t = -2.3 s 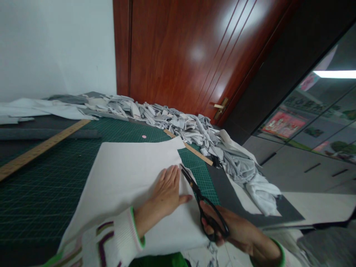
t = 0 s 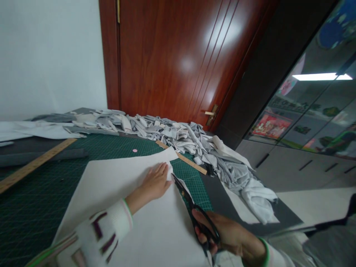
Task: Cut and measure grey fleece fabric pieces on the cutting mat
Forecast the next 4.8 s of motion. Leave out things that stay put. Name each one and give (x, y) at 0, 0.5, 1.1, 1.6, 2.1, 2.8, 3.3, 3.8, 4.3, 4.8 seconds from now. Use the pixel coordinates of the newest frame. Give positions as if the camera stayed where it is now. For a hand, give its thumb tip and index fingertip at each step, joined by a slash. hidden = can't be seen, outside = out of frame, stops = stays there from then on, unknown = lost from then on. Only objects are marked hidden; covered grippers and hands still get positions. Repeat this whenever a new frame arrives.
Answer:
black tailor scissors: (193, 207) (192, 206) (188, 197) (188, 200) (186, 197) (185, 199) (185, 200) (186, 198) (184, 193) (182, 189)
left hand: (169, 180)/(167, 167) (176, 191)/(166, 168) (178, 194)/(167, 167) stops
right hand: (191, 208)/(196, 230) (189, 204)/(194, 233) (186, 197)/(191, 221) (184, 200)/(191, 224) (184, 196)/(188, 220) (183, 198)/(189, 221) (183, 198)/(189, 222) (182, 198)/(188, 223) (180, 195)/(187, 218) (178, 190)/(184, 212)

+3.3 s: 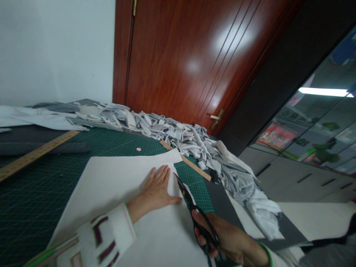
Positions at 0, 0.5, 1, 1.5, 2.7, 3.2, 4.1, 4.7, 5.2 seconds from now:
black tailor scissors: (193, 208) (194, 206) (191, 200) (189, 196) (187, 197) (188, 199) (186, 191) stops
right hand: (193, 208)/(195, 233) (190, 206)/(194, 234) (188, 203)/(193, 228) (185, 197)/(190, 221) (184, 196)/(187, 219) (186, 199)/(189, 221) (184, 191)/(188, 216) (182, 190)/(186, 210) (181, 191)/(185, 212)

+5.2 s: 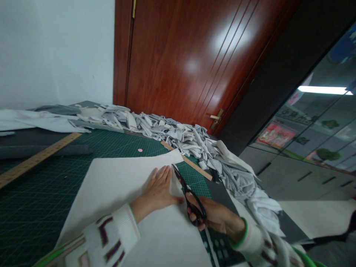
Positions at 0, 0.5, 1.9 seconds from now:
right hand: (183, 191)/(188, 211) (183, 192)/(187, 211) (181, 183)/(186, 203)

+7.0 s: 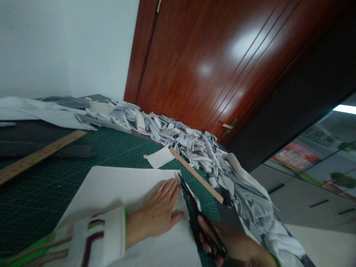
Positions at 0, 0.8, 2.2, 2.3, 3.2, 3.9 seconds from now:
black tailor scissors: (197, 213) (194, 213) hidden (194, 210) (194, 205) (194, 205)
large off-white fleece panel: (136, 211) (137, 212) (136, 212) (136, 213) (137, 221) hidden

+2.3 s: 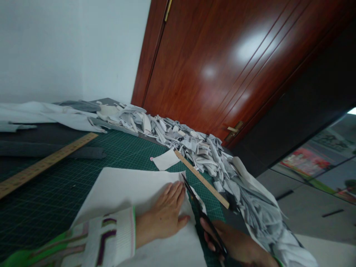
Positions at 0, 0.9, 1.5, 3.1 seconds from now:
black tailor scissors: (200, 214) (200, 208) (200, 208) (223, 204)
large off-white fleece panel: (143, 214) (142, 222) hidden (142, 210)
right hand: (200, 218)/(205, 242) (201, 210)/(203, 233) (200, 212)/(204, 231) (222, 208)/(225, 217)

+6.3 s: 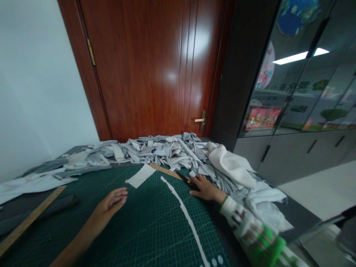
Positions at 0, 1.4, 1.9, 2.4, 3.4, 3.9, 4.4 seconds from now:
grey fleece fabric piece: hidden hidden (194, 160) (188, 158) (215, 109) (174, 146) (152, 175)

